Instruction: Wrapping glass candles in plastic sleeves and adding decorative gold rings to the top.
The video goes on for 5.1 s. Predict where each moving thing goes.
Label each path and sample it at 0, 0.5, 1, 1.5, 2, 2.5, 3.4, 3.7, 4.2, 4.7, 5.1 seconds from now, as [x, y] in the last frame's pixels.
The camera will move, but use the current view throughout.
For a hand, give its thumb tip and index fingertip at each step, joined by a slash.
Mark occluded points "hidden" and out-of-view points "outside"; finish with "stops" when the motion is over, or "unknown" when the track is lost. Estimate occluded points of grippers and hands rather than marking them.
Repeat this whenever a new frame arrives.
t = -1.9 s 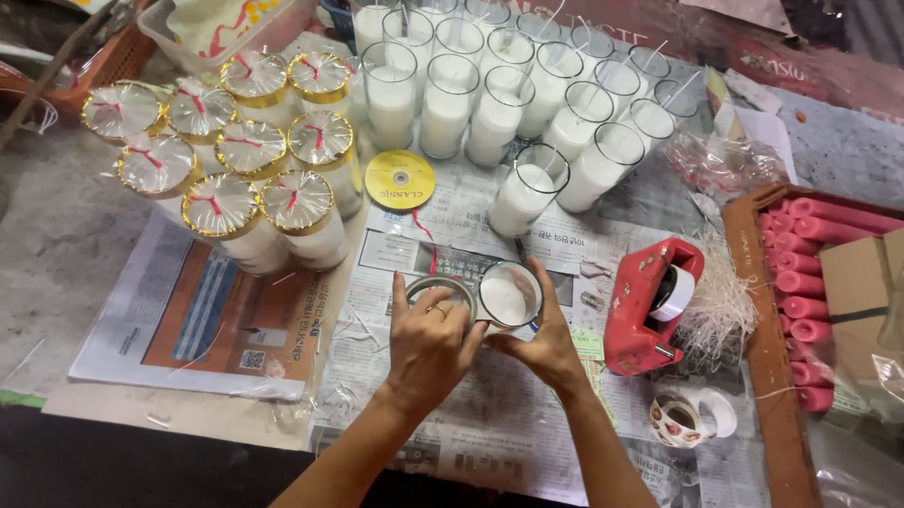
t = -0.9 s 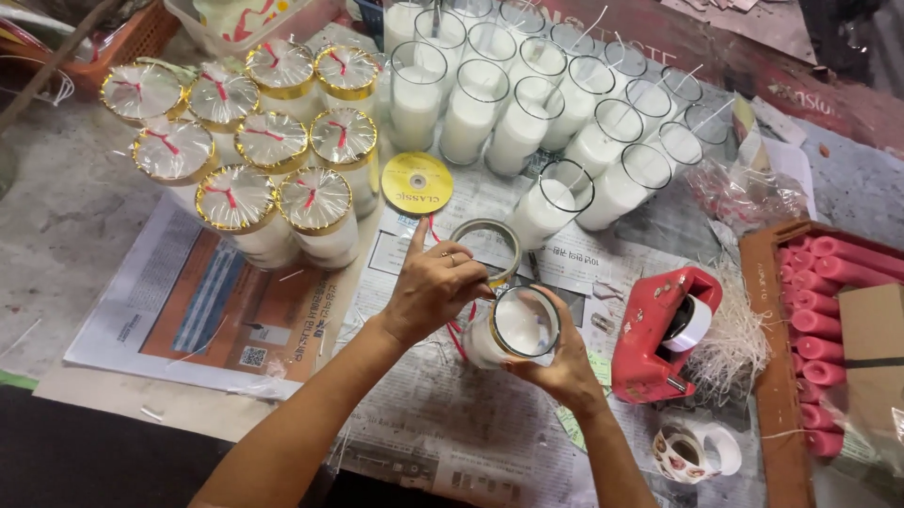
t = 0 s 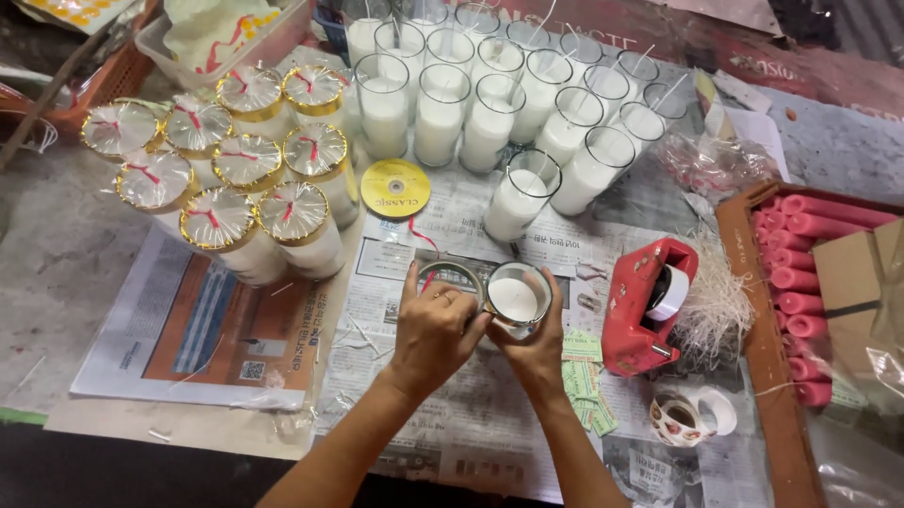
gold tape roll: [448, 289] [414, 223] [474, 228] [479, 243] [435, 281] [432, 279] [464, 243] [442, 266] [444, 307] [403, 235] [462, 235]
left hand: [491, 315]/[473, 318] [425, 263]/[416, 257] [481, 261]/[473, 250] [480, 273]/[474, 260] [477, 310]/[460, 312] [470, 312]/[455, 311] [469, 272]/[464, 261] [463, 301]/[454, 293] [488, 327]/[470, 329] [414, 276]/[405, 272] [468, 271]/[462, 261]
right hand: [473, 326]/[542, 267] [478, 332]/[536, 274] [490, 346]/[519, 272] [486, 356]/[559, 297] [489, 339]/[530, 237] [459, 317]/[528, 273] [487, 344]/[508, 268] [508, 341]/[503, 257] [484, 340]/[534, 262] [466, 330]/[524, 282] [476, 351]/[504, 283]

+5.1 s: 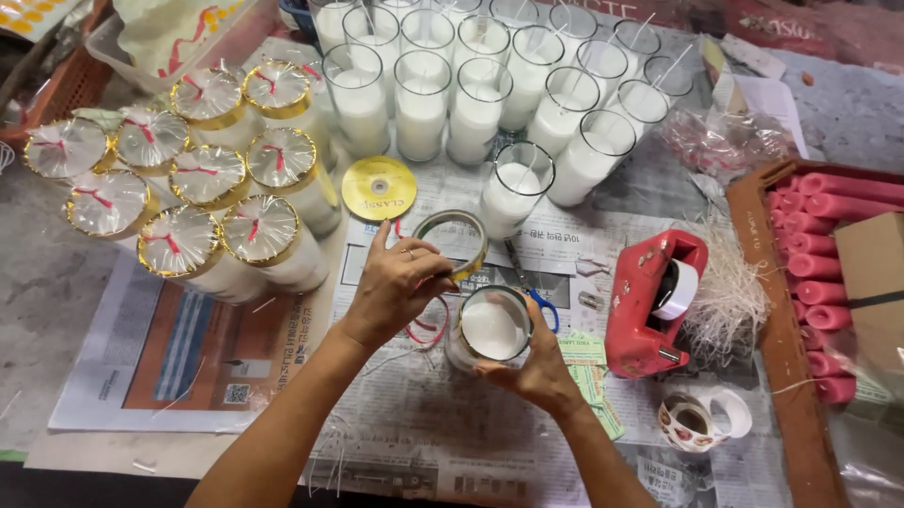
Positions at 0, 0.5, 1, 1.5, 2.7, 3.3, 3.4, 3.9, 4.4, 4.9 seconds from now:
white glass candle: [490, 330] [502, 324] [494, 316] [490, 321] [440, 420] [440, 420] [440, 420] [440, 420] [467, 368] [469, 342]
gold tape roll: [449, 244] [451, 269] [418, 311] [415, 316] [403, 319] [408, 313] [408, 315] [347, 324] [345, 342] [345, 342]
blue-handled scissors: [538, 305] [538, 305] [538, 305] [538, 305] [527, 337] [533, 289] [534, 280] [537, 247] [528, 320] hidden
left hand: [457, 282]/[450, 272] [456, 305]/[449, 294] [462, 341]/[447, 342] [460, 340]/[444, 336] [439, 343]/[426, 357] [439, 345]/[428, 351] [438, 346]/[426, 354] [383, 353]/[371, 351] [477, 374]/[453, 273] [509, 369]/[468, 280]
right hand: [470, 369]/[496, 294] [503, 369]/[510, 277] [468, 360]/[507, 268] [499, 356]/[530, 295] [578, 346]/[569, 340] [482, 319]/[480, 317] [479, 305]/[475, 308] [561, 269]/[568, 254] [536, 322]/[537, 317] [494, 336]/[492, 324]

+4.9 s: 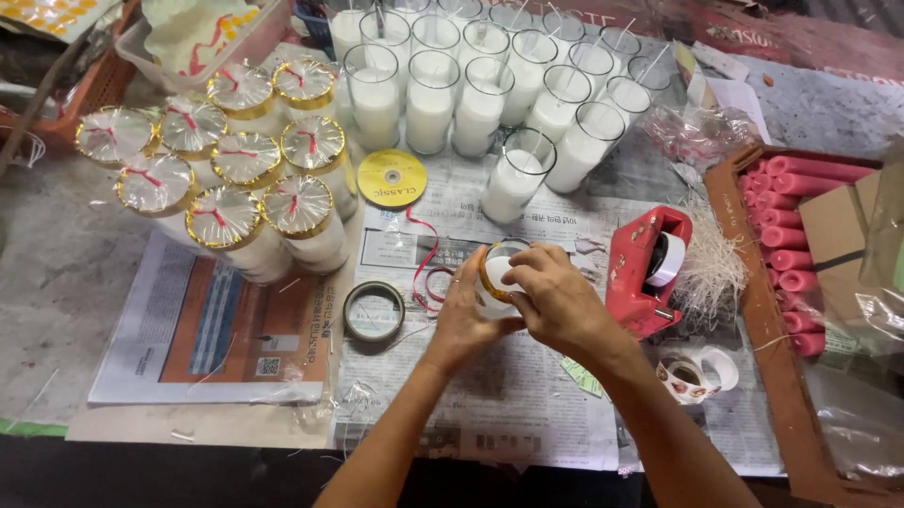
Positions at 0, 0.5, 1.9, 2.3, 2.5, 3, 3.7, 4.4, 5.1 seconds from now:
left hand: [525, 325]/[484, 248] [508, 308]/[495, 236] [440, 301]/[444, 264] [414, 317]/[418, 290] [412, 320]/[416, 296] [413, 332]/[416, 310] [545, 358]/[536, 357] [507, 341]/[503, 341] [482, 297]/[475, 297]
right hand: [511, 295]/[509, 285] [501, 296]/[509, 294] [673, 294]/[674, 297] [695, 306]/[689, 307] [653, 353]/[654, 353] [607, 342]/[611, 343] [581, 359]/[576, 373] [583, 325]/[530, 337] [533, 311]/[537, 313]

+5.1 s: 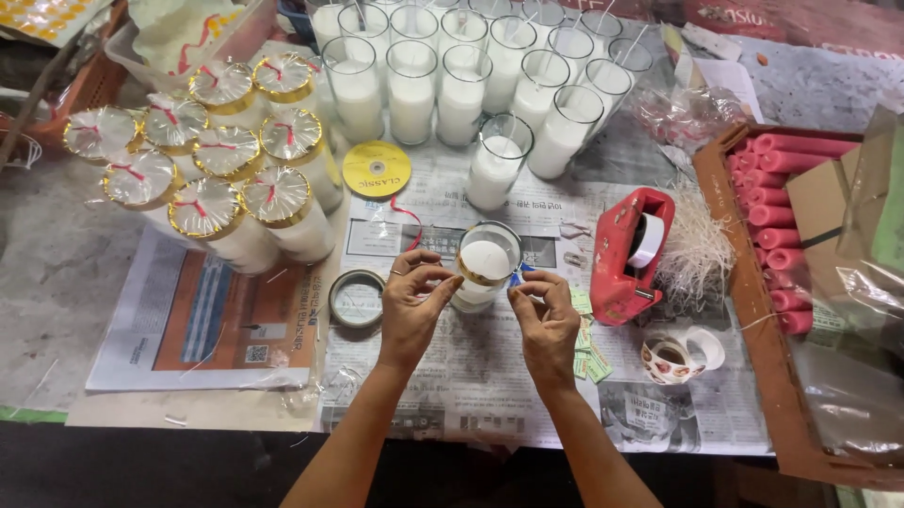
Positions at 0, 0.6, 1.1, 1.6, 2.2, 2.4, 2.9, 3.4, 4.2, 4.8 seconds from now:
white glass candle: [484, 265] [487, 259] [484, 261] [488, 254] [487, 262] [489, 255] [500, 249] [500, 249] [488, 247] [485, 255]
left hand: [460, 278]/[454, 278] [465, 265]/[461, 262] [452, 281]/[448, 274] [479, 274]/[479, 277] [480, 278]/[465, 273] [498, 278]/[480, 277] [520, 275]/[502, 248] [437, 299]/[434, 285] [510, 279]/[460, 208] [470, 305]/[468, 301]
right hand: [512, 290]/[516, 293] [512, 277]/[516, 278] [516, 299]/[515, 295] [489, 283]/[487, 277] [503, 277]/[508, 276] [554, 268]/[560, 242] [642, 271]/[643, 271] [630, 322]/[632, 320] [604, 302]/[589, 308] [498, 294]/[493, 314]

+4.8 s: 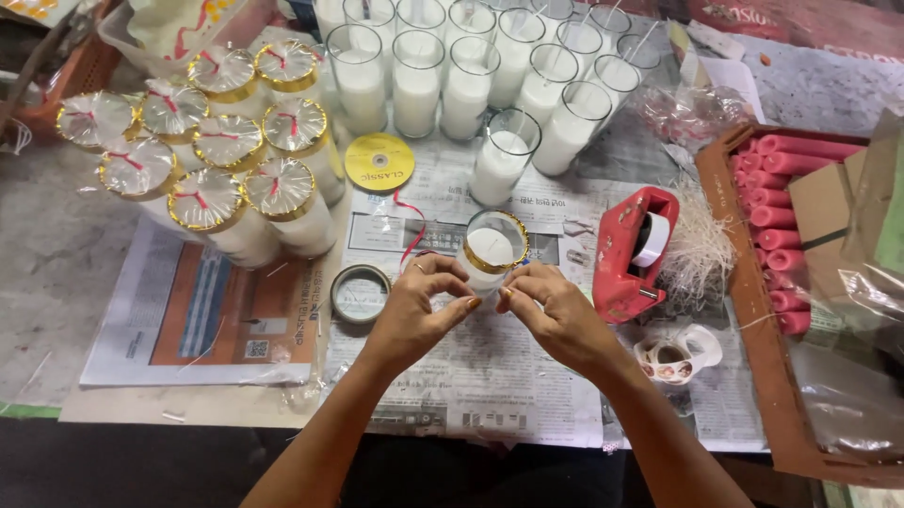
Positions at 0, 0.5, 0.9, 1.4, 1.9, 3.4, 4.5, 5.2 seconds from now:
left hand: [476, 303]/[474, 299] [479, 306]/[480, 309] [473, 308]/[470, 310] [474, 272]/[468, 269] [476, 263]/[471, 261] [485, 264]/[480, 267] [450, 285]/[439, 266] [512, 293]/[471, 199]
right hand: [505, 293]/[499, 313] [567, 297]/[482, 295] [517, 310]/[501, 310] [520, 275]/[523, 276] [513, 268]/[520, 267] [501, 270]/[510, 269] [637, 324]/[637, 317] [620, 318]/[615, 318]

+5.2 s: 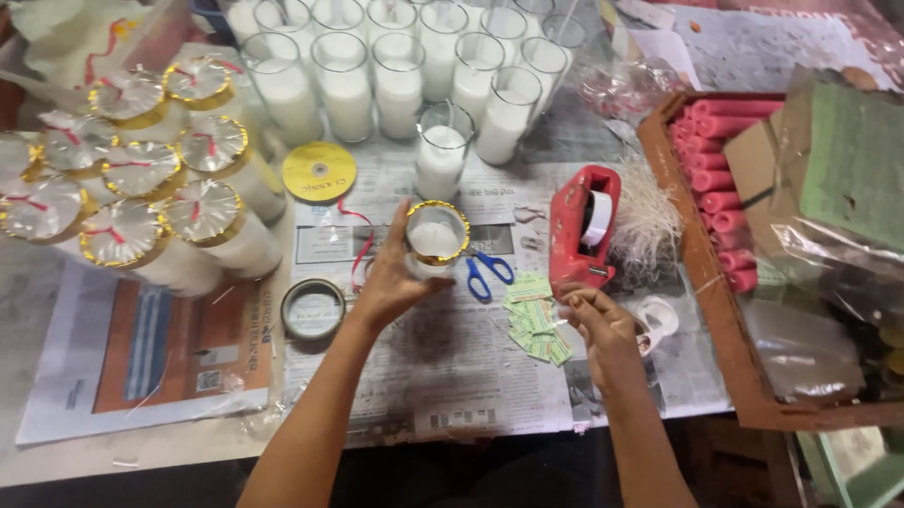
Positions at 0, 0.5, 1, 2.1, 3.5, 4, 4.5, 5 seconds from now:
left hand: [461, 288]/[409, 198] [400, 281]/[395, 256] [443, 288]/[441, 294] [424, 269]/[418, 267] [437, 261]/[444, 253] [441, 272]/[435, 225] [468, 266]/[396, 214] [436, 294]/[360, 247]
right hand: [573, 299]/[570, 299] [468, 273]/[468, 292] [501, 262]/[483, 270] [469, 265]/[470, 265] [451, 261]/[446, 256] [490, 251]/[486, 229] [607, 263]/[606, 264] [595, 298]/[591, 297]

